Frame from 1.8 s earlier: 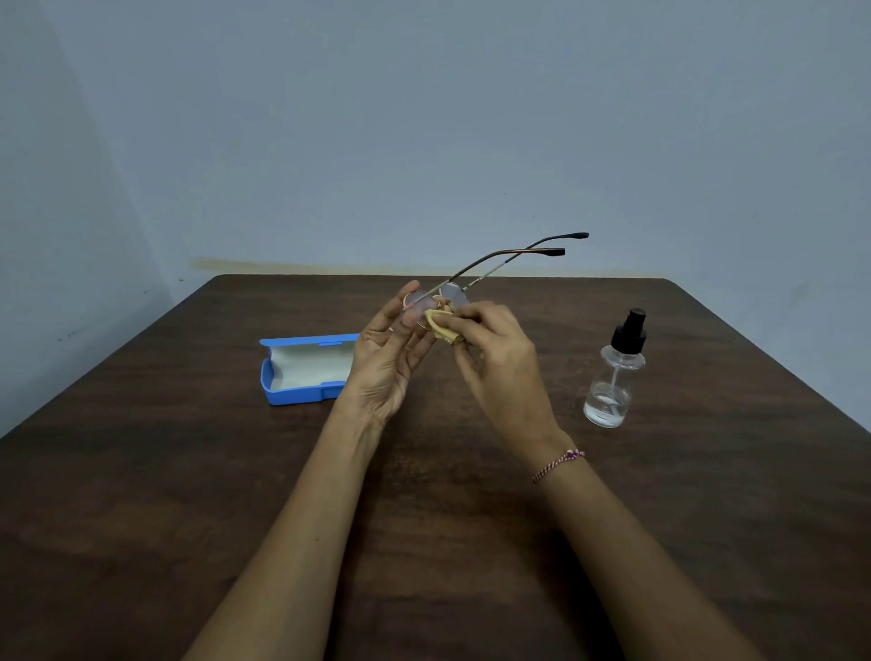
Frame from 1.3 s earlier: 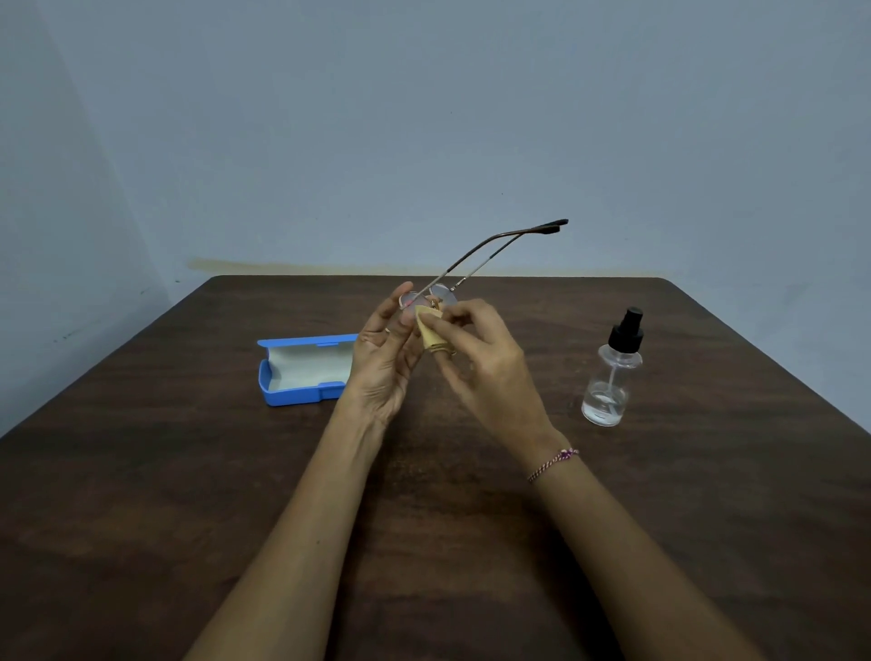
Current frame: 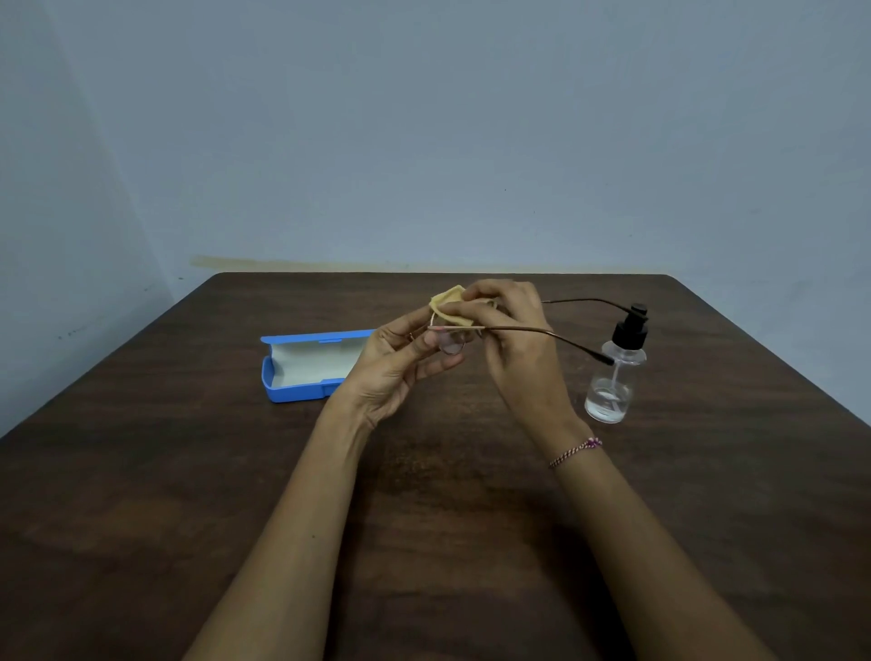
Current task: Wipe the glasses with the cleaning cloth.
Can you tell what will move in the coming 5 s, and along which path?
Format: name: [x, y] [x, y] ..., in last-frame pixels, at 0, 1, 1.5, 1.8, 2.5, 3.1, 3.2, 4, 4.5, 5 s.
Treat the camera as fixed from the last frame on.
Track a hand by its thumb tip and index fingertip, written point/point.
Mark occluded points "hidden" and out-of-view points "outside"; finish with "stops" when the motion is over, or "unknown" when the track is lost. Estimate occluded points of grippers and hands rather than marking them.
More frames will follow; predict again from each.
round wire-frame glasses: [465, 324] [454, 306] [438, 295] [455, 302] [456, 312] [460, 314] [460, 315] [460, 310] [437, 293] [434, 289]
yellow cleaning cloth: [450, 305] [461, 321] [436, 336] [441, 324] [465, 304] [474, 306] [469, 308] [457, 310] [430, 324] [445, 316]
left hand: [448, 337]/[457, 308] [441, 330]/[445, 294] [420, 315]/[424, 281] [438, 323]/[442, 287] [432, 329]/[445, 290] [436, 327]/[448, 293] [436, 328]/[448, 293] [446, 332]/[450, 286] [422, 311]/[422, 280] [410, 307]/[413, 277]
right hand: [492, 324]/[454, 296] [461, 333]/[454, 303] [443, 348]/[427, 314] [451, 337]/[435, 301] [485, 316]/[467, 291] [488, 317]/[473, 297] [485, 317]/[468, 297] [472, 327]/[454, 288] [451, 342]/[431, 305] [466, 335]/[447, 300]

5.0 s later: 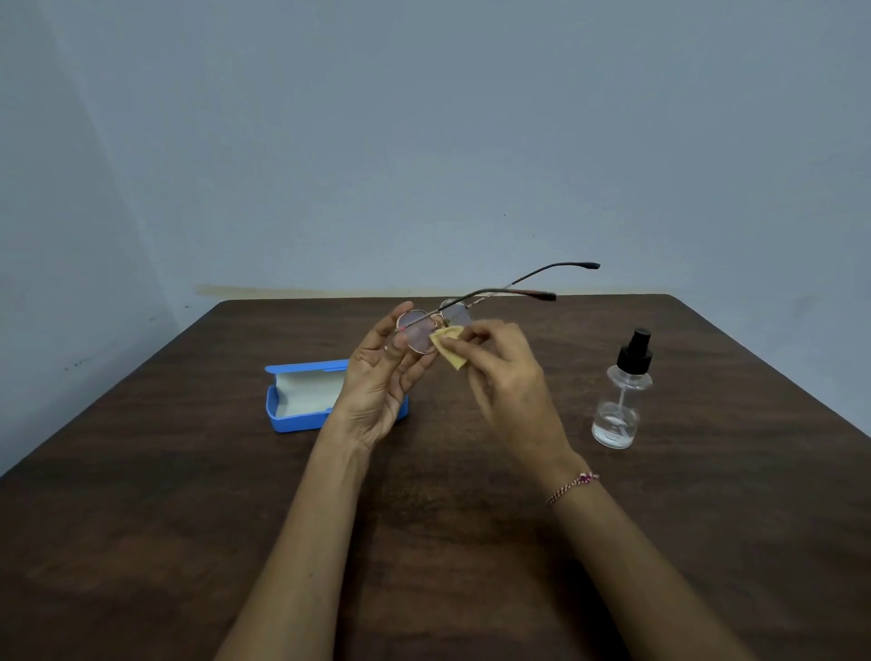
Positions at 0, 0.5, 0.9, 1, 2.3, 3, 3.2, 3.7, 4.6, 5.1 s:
round wire-frame glasses: [438, 319] [453, 332] [451, 331] [455, 331] [427, 318] [417, 321] [417, 322] [419, 326] [432, 334] [424, 334]
yellow cleaning cloth: [449, 345] [469, 335] [475, 345] [481, 343] [475, 324] [447, 340] [457, 340] [459, 337] [462, 338] [446, 341]
left hand: [415, 338]/[417, 306] [426, 344]/[439, 314] [407, 328]/[429, 314] [408, 325]/[432, 316] [438, 330]/[454, 316] [427, 330]/[438, 310] [426, 331]/[438, 311] [435, 331]/[442, 311] [450, 346]/[456, 319] [445, 347]/[452, 316]
right hand: [471, 363]/[451, 329] [490, 354]/[474, 322] [483, 360]/[478, 322] [491, 355]/[485, 322] [482, 337]/[481, 320] [468, 354]/[451, 329] [474, 351]/[457, 327] [474, 349]/[460, 325] [481, 352]/[469, 327] [467, 356]/[451, 327]

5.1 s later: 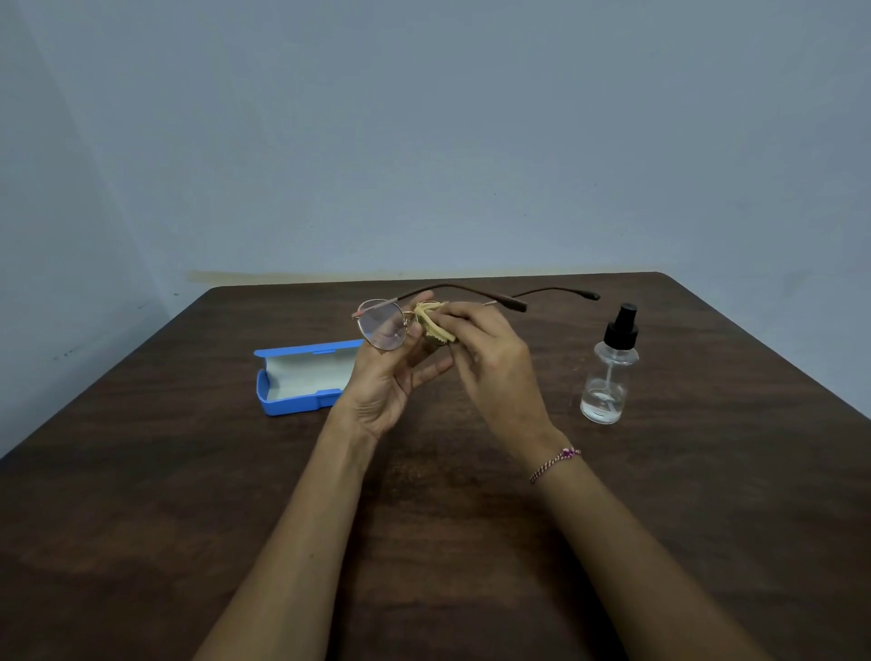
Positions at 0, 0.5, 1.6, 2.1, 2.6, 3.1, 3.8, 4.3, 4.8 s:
left hand: [430, 327]/[438, 297] [427, 334]/[437, 302] [422, 328]/[431, 297] [433, 335]/[440, 304] [427, 323]/[431, 294] [432, 329]/[439, 302] [417, 312]/[418, 298] [421, 314]/[430, 302] [413, 311]/[439, 305]

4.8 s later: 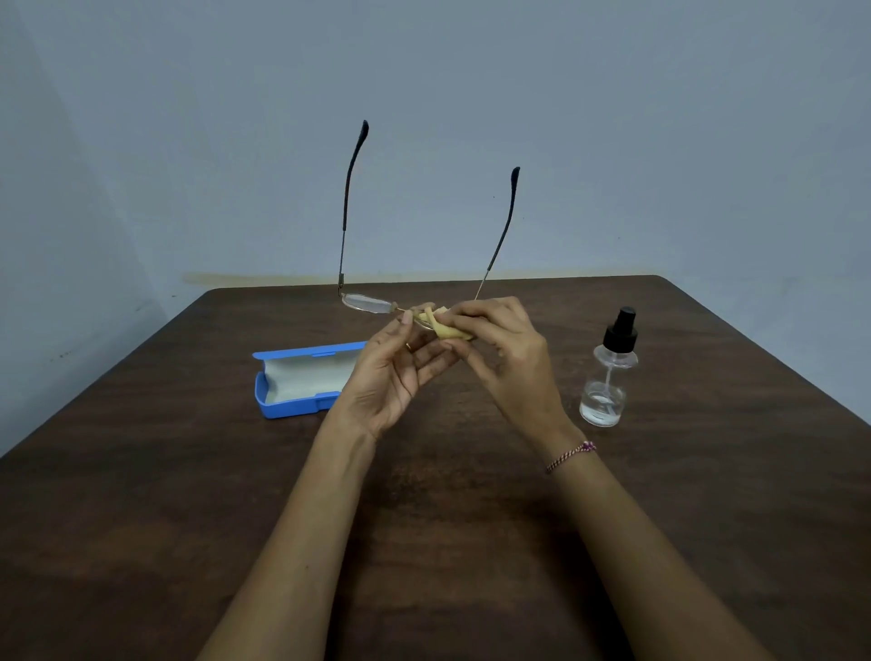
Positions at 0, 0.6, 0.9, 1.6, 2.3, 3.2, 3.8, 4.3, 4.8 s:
round wire-frame glasses: [404, 309] [439, 322] [450, 322] [455, 336] [447, 333] [447, 338] [445, 343] [441, 322] [437, 320]
yellow cleaning cloth: [445, 324] [477, 308] [485, 310] [488, 321] [436, 313] [437, 304] [428, 328] stops
left hand: [413, 314]/[439, 308] [421, 303]/[438, 301] [378, 299]/[411, 280] [412, 340]/[431, 293] [415, 326]/[430, 294] [430, 346]/[454, 321] [432, 346]/[448, 313] [422, 331]/[431, 288] [412, 331]/[424, 287]
right hand: [450, 337]/[446, 308] [483, 307]/[485, 292] [496, 303]/[489, 291] [494, 311]/[485, 305] [443, 326]/[441, 297] [461, 325]/[442, 295] [436, 334]/[429, 307] [430, 336]/[425, 306] [440, 331]/[431, 306]

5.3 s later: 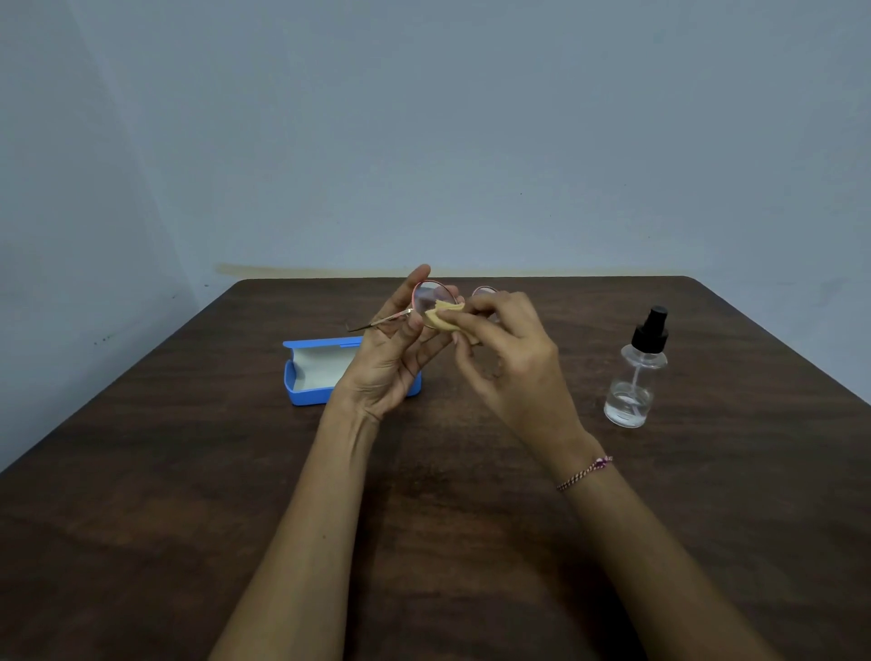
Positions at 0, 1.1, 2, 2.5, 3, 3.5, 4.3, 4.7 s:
round wire-frame glasses: [460, 307] [461, 306] [473, 322] [474, 324] [468, 310] [469, 318] [460, 306] [463, 308]
yellow cleaning cloth: [446, 316] [444, 307] [457, 296] [453, 299] [458, 310] [457, 301] [429, 314] [432, 309]
left hand: [431, 309]/[441, 264] [422, 314]/[434, 271] [446, 329]/[462, 298] [450, 334]/[463, 302] [440, 317]/[446, 272] [439, 315]/[448, 276] [419, 303]/[429, 265] [424, 306]/[433, 269]
right hand: [460, 329]/[449, 303] [467, 325]/[457, 300] [492, 324]/[464, 289] [482, 322]/[465, 290] [461, 324]/[461, 294] [473, 322]/[467, 294] [451, 339]/[436, 308] [455, 339]/[438, 303]

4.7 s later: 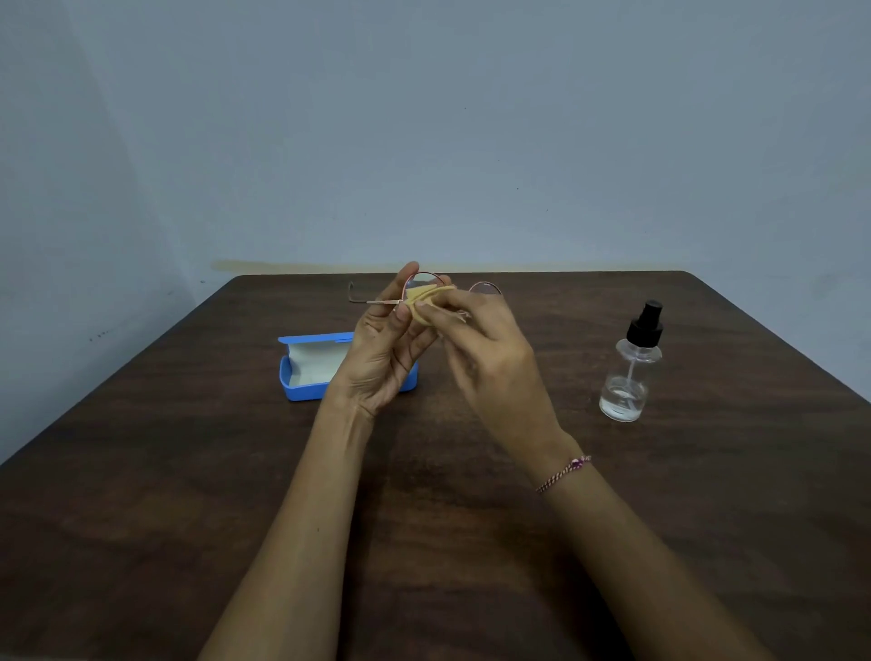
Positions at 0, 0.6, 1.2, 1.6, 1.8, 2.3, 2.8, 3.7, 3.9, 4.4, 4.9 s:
round wire-frame glasses: [456, 301] [439, 299] [440, 301] [454, 316] [444, 314] [447, 319] [451, 305] [448, 298] [429, 292] [426, 293] [433, 297]
yellow cleaning cloth: [426, 303] [452, 300] [467, 291] [468, 289] [455, 289] [477, 295] [494, 290] [481, 297] [458, 306] [445, 293] [458, 290]
left hand: [417, 300]/[426, 262] [392, 293]/[402, 254] [392, 293]/[405, 256] [399, 302]/[417, 263] [389, 299]/[402, 261] [391, 296]/[407, 257] [392, 296]/[417, 254] [466, 315]/[470, 293] [450, 303]/[452, 284] [447, 304]/[442, 281] [450, 307]/[448, 285]
right hand: [449, 333]/[432, 297] [480, 325]/[463, 297] [491, 318]/[473, 283] [496, 309]/[487, 268] [475, 314]/[465, 278] [487, 299]/[483, 267] [495, 294]/[492, 266] [480, 302]/[483, 275] [461, 315]/[455, 287] [463, 314]/[450, 279] [478, 306]/[473, 272]

